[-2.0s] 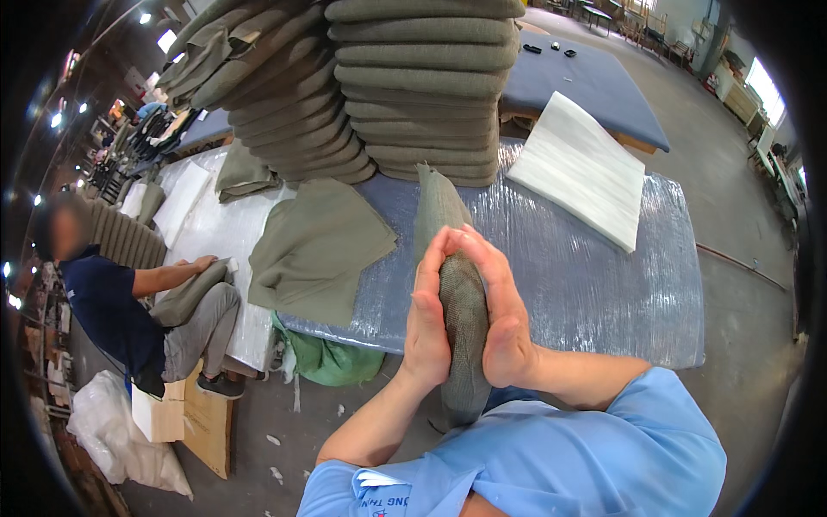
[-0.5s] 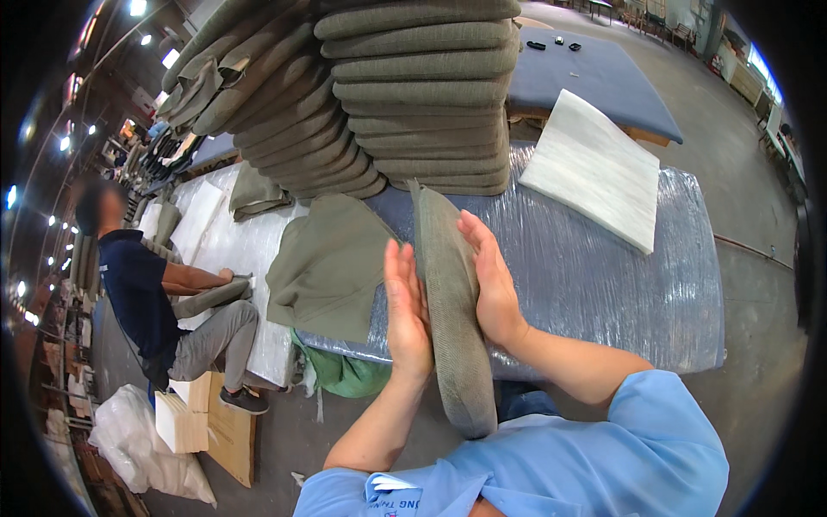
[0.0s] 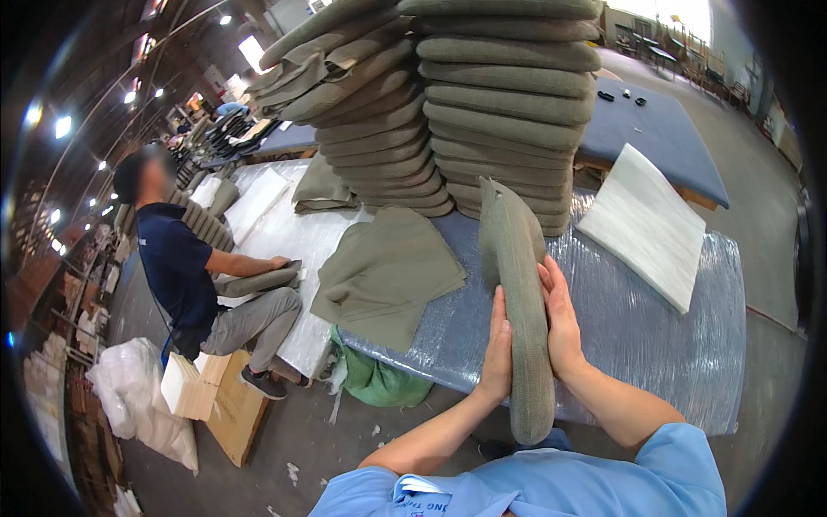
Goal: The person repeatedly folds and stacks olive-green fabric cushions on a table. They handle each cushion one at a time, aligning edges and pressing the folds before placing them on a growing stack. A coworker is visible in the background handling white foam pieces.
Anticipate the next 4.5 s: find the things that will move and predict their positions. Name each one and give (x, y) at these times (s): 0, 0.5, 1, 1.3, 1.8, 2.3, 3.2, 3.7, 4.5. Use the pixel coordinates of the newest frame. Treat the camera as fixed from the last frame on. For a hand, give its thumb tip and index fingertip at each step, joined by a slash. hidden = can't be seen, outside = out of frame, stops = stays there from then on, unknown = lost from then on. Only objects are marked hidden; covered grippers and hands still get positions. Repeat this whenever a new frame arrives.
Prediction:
olive-green fabric cushion: (522, 304) (514, 294) (511, 285) (516, 291) (515, 304) (529, 285) (536, 287) (476, 347) (553, 321)
left hand: (502, 318)/(500, 289) (522, 323)/(499, 295) (513, 340)/(486, 300) (491, 296)/(499, 283) (487, 311)/(507, 315) (504, 242)/(505, 233) (520, 202)/(515, 196) (410, 279)/(397, 284) (532, 321)/(528, 294)
right hand: (562, 283)/(546, 260) (536, 292)/(526, 295) (519, 305)/(521, 295) (533, 278)/(524, 276) (539, 302)/(532, 299) (552, 230)/(539, 232) (541, 190)/(531, 187) (554, 344)/(559, 354) (594, 292)/(567, 277)

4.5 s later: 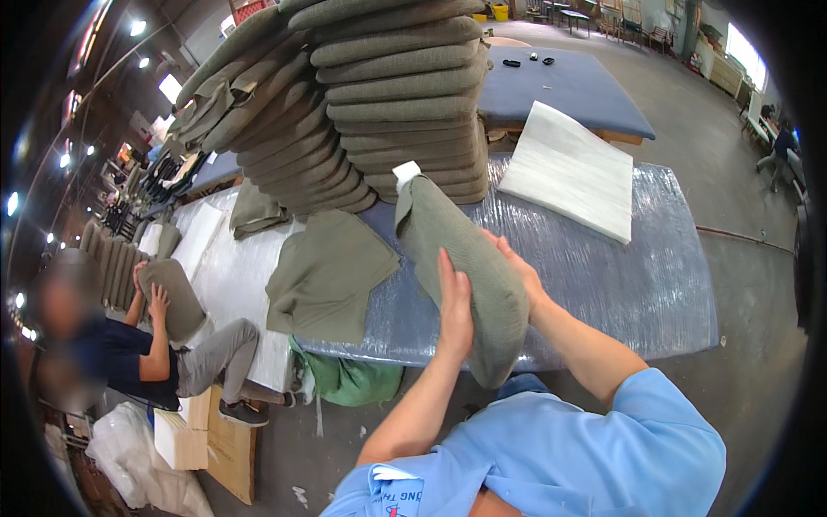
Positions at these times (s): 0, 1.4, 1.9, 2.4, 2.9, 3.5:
olive-green fabric cushion: (470, 274) (467, 262) (491, 271) (494, 292) (465, 338) (492, 340)
left hand: (446, 277)/(442, 256) (470, 273)/(453, 243) (477, 299)/(467, 283) (426, 328)/(436, 337) (367, 400)/(345, 379) (435, 395)/(398, 370)
right hand: (501, 236)/(474, 231) (501, 268)/(487, 241) (538, 258)/(525, 247) (543, 247)/(544, 232) (567, 262)/(555, 275) (574, 256)/(567, 271)

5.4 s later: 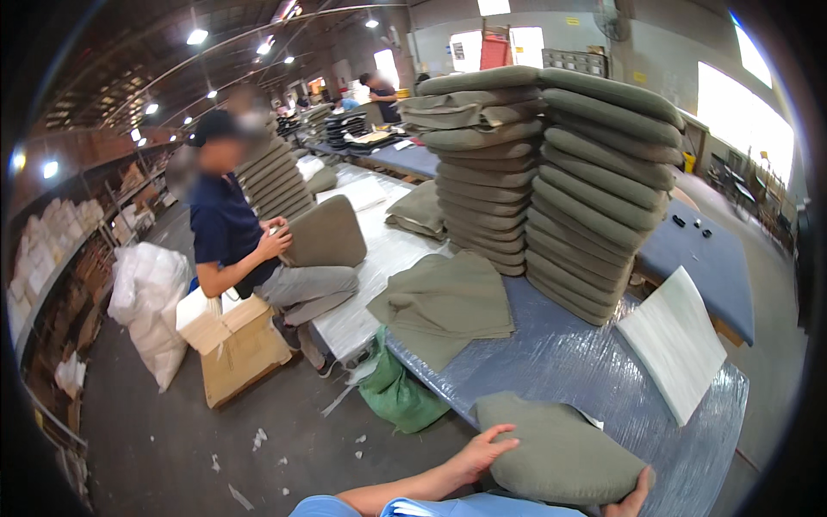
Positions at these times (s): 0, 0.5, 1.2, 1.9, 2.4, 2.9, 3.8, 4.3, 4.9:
olive-green fabric cushion: (558, 452) (569, 427) (538, 407) (523, 432) (537, 425) (545, 429) (555, 436) (562, 440) (568, 451)
left hand: (517, 440)/(517, 428) (502, 490)/(506, 464) outside outside (502, 508)/(498, 495) (511, 450)/(485, 439) (500, 457)/(496, 456) (500, 469)/(498, 465) (492, 472)/(498, 465)
right hand: (645, 463)/(626, 456) (651, 427)/(661, 402) (554, 401)/(534, 376) (566, 411)/(528, 380) (585, 400)/(552, 370) (599, 424)/(562, 401) (487, 439)/(490, 436) (485, 461)/(493, 454) (483, 464)/(479, 459)

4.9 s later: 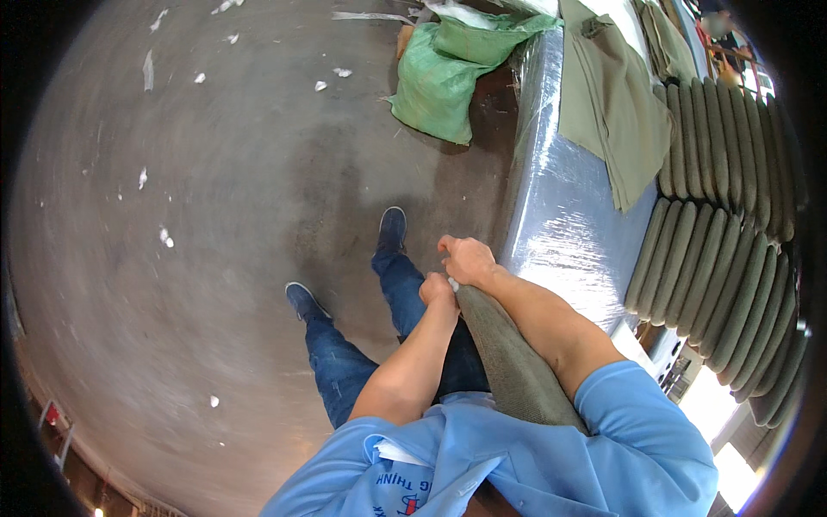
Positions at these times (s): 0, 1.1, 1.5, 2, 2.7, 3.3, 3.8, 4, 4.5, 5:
olive-green fabric cushion: (514, 362) (502, 369) (521, 362) (508, 373) (485, 375) (496, 378) (474, 366) (470, 366) (470, 358) (474, 363)
left hand: (434, 272)/(444, 270) (443, 249)/(444, 263) (438, 254)/(449, 260) (437, 252)/(448, 262) (433, 239)/(447, 259) (538, 273)/(537, 260) (530, 276)/(533, 267) (538, 274)/(538, 270) (537, 275)/(538, 267) (535, 297)/(524, 281)
right hand: (445, 262)/(445, 248) (449, 246)/(453, 235) (446, 231)/(458, 233) (448, 247)/(448, 233) (447, 242)/(454, 238) (552, 287)/(551, 281) (542, 293)/(537, 292) (539, 299)/(537, 295) (537, 292)/(537, 292) (544, 325)/(541, 316)

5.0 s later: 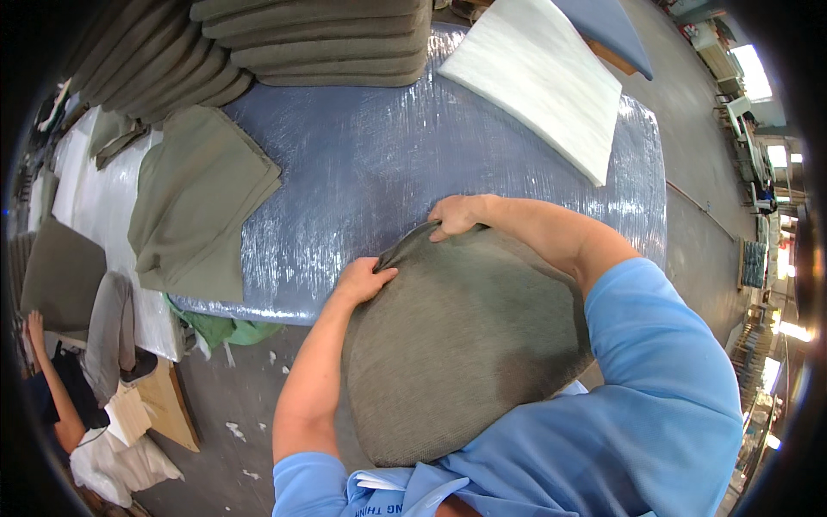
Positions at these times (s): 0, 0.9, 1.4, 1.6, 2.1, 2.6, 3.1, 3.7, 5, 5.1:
olive-green fabric cushion: (459, 339) (454, 346) (455, 310) (451, 306) (443, 293) (442, 291) (441, 275) (428, 348) (408, 336) (392, 348)
left hand: (396, 271)/(386, 270) (388, 255)/(379, 256) (396, 261)/(384, 268) (393, 264)/(383, 267) (353, 293)/(352, 282) (324, 338)/(366, 328) (282, 312)/(301, 295) (270, 350)/(295, 328) (351, 403)/(303, 368) (345, 408)/(303, 371)
right hand: (431, 244)/(430, 226) (426, 243)/(432, 235) (455, 230)/(454, 221) (459, 226)/(458, 219) (482, 234)/(470, 210) (539, 206)/(518, 227) (528, 197)/(498, 219) (627, 292)/(583, 288) (514, 292)/(513, 278) (455, 300)/(454, 276)

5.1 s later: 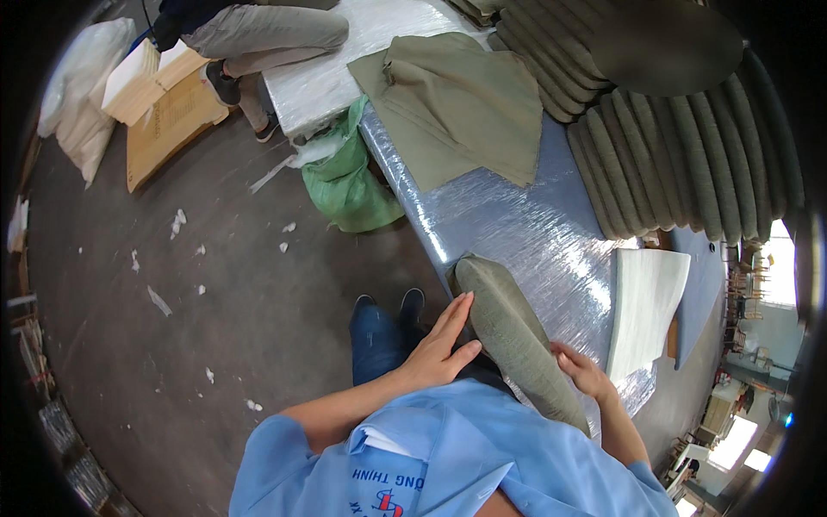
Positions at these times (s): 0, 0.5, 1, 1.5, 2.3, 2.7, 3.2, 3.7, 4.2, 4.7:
olive-green fabric cushion: (517, 343) (524, 327) (537, 325) (515, 322) (520, 317) (530, 342) (507, 356) (516, 356) (523, 352) (526, 350)
left hand: (478, 345)/(467, 292) (463, 306)/(457, 265) (514, 281)/(484, 223) (442, 269)/(431, 248) (439, 252)/(427, 233) (480, 307)/(475, 282) (432, 323)/(429, 301) (456, 311)/(438, 287) (445, 301)/(434, 284) (432, 302)/(426, 285)
right hand: (559, 355)/(553, 345) (542, 254)/(470, 229) (551, 274)/(499, 223) (518, 220)/(474, 203) (510, 237)/(471, 215) (517, 269)/(480, 250) (492, 279)/(460, 260) (500, 293)/(460, 263) (480, 276)/(444, 259) (472, 262)/(430, 255)

